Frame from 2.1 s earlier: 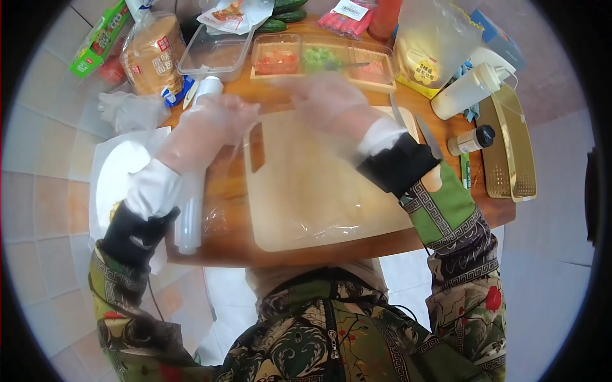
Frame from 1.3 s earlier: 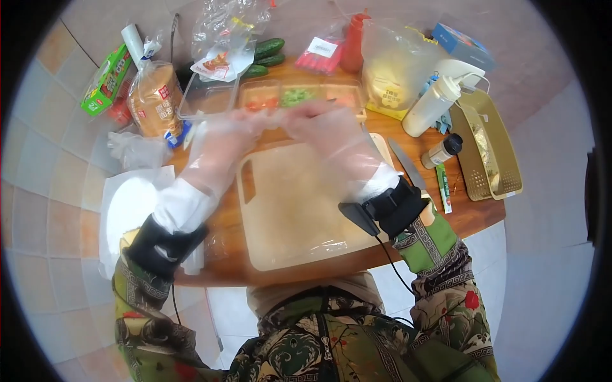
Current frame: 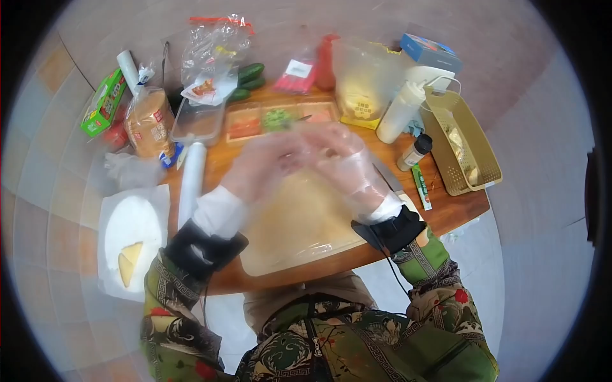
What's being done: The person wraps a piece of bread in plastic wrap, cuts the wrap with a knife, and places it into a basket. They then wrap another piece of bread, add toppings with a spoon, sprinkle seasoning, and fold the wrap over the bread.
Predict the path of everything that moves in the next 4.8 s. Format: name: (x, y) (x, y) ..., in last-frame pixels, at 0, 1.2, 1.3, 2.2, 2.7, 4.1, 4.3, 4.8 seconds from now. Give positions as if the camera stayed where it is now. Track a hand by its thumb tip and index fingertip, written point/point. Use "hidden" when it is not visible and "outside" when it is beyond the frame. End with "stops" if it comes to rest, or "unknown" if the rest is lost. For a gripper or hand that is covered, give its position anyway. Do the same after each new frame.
left hand: (293, 140)/(306, 139) (239, 161)/(239, 161) (234, 160)/(235, 160) (226, 160)/(226, 157) (223, 161)/(222, 157) (252, 161)/(239, 159) stops
right hand: (305, 155)/(302, 121) (406, 176)/(405, 180) (427, 173)/(425, 177) (437, 175)/(437, 178) (456, 165)/(460, 153) (308, 150)/(312, 146) (309, 154)/(311, 148) (311, 147)/(312, 144)

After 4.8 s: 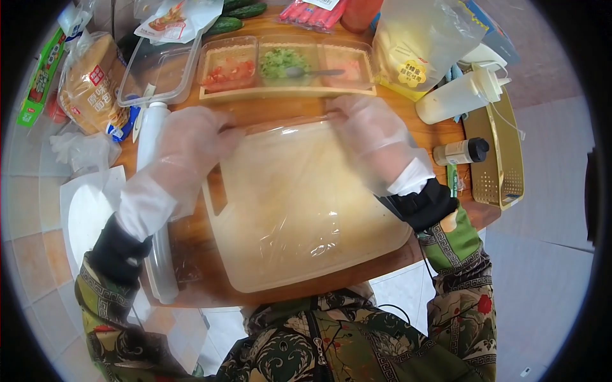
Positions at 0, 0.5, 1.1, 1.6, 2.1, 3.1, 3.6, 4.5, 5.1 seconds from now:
clear plastic wrap sheet: (292, 196) (288, 197) (288, 202) (282, 204) (295, 209) (289, 199) (287, 196) (293, 194) (291, 193)
left hand: (239, 133)/(225, 124) (235, 130)/(222, 124) (233, 132)/(219, 123) (231, 123)/(222, 118) (212, 157)/(212, 141) (347, 283)/(345, 246) (350, 292)/(357, 262) (245, 273)/(252, 244) (240, 278)/(248, 247)
right hand: (336, 117)/(336, 110) (372, 246)/(366, 231) (379, 248)/(378, 241) (368, 264)/(372, 254) (395, 233)/(386, 233) (356, 147)/(332, 122) (367, 149)/(337, 112) (398, 187)/(375, 142) (381, 180)/(356, 160)

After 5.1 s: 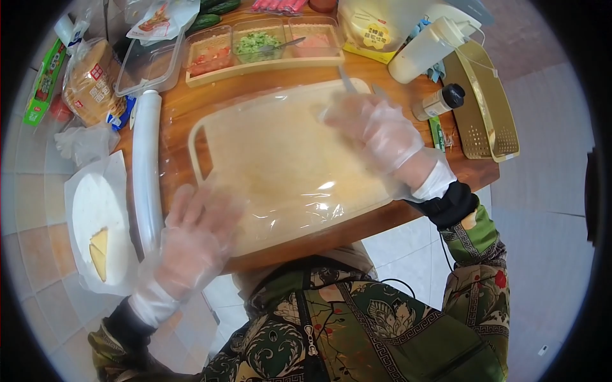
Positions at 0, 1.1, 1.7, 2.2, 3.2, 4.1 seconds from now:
clear plastic wrap sheet: (277, 162) (263, 156) (278, 175) stops
triangular bread slice: (99, 249) (99, 249) (86, 202) (90, 195) (298, 110) (274, 153)
left hand: (229, 241)/(235, 209) (119, 174)/(123, 159) (78, 200)/(79, 192) (84, 205)/(83, 199) (270, 88)/(257, 86) (206, 153)/(199, 151)
right hand: (357, 131)/(329, 115) (287, 118)/(254, 111) (115, 177)/(101, 171) (133, 166)/(101, 169) (319, 96)/(296, 70) (286, 143)/(274, 135)

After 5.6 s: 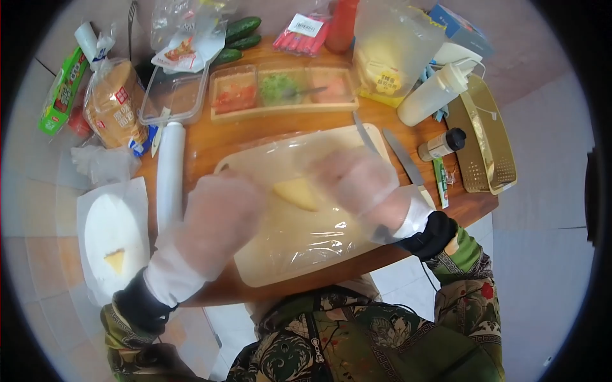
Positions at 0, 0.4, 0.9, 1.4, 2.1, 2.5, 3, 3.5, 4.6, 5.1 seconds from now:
small metal spoon: (306, 92) (306, 92) (286, 90) (291, 70) (224, 92) (229, 95) (240, 88) (242, 91) (266, 84) (316, 181)
left hand: (250, 205)/(245, 200) (253, 144)/(254, 130) (243, 138)/(243, 117) (239, 143)/(237, 119) (224, 138)/(217, 116) (226, 139)/(218, 118) (226, 142)/(217, 128) (225, 141)/(215, 127) (223, 143)/(217, 131) (253, 188)/(252, 181)
right hand: (320, 179)/(315, 165) (318, 95)/(332, 76) (284, 64)/(279, 61) (305, 56)/(294, 51) (226, 73)/(222, 78) (239, 75)/(227, 75) (249, 72)/(244, 72) (239, 68)/(237, 80) (283, 48)/(270, 67) (335, 155)/(329, 169)

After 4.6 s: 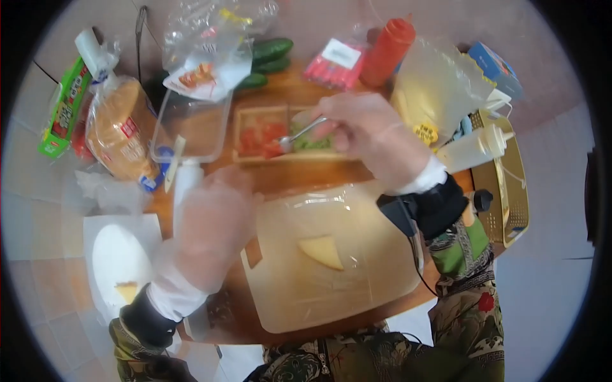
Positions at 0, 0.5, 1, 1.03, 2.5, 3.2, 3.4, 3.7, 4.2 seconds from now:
small metal spoon: (301, 132) (344, 244) (341, 251) (341, 252) (347, 250) (342, 245) (345, 249) (342, 247) (311, 140)
left hand: (251, 199)/(243, 183) (281, 246)/(280, 236) (288, 247)/(289, 238) (288, 247)/(289, 239) (295, 247)/(292, 240) (294, 246)/(293, 239) (294, 246)/(291, 239) (295, 244)/(290, 239) (259, 203)/(259, 189)
right hand: (333, 104)/(312, 122) (372, 228)/(363, 236) (372, 265)/(358, 256) (373, 266)/(359, 257) (383, 261)/(374, 256) (374, 250)/(365, 244) (377, 251)/(367, 247) (375, 251)/(364, 245) (364, 120)/(344, 131)

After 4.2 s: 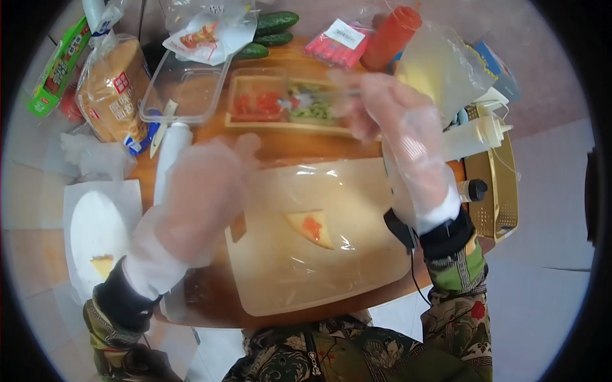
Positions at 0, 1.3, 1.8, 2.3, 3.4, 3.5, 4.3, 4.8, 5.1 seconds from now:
small metal spoon: (314, 96) (277, 86) (327, 191) (321, 218) (320, 222) (320, 222) (319, 222) (336, 234) (343, 234)
left hand: (248, 167)/(250, 153) (225, 134)/(229, 109) (250, 186)/(257, 168) (273, 219)/(277, 209) (281, 219)/(276, 214) (280, 220)/(276, 214) (281, 220)/(279, 211) (280, 214)/(276, 208) (279, 214)/(275, 205)
right hand: (372, 79)/(348, 93) (299, 61)/(288, 78) (363, 169)/(352, 181) (348, 223)/(339, 217) (357, 252)/(339, 234) (358, 250)/(340, 233) (356, 246)/(341, 234) (375, 256)/(361, 247) (382, 256)/(372, 248)

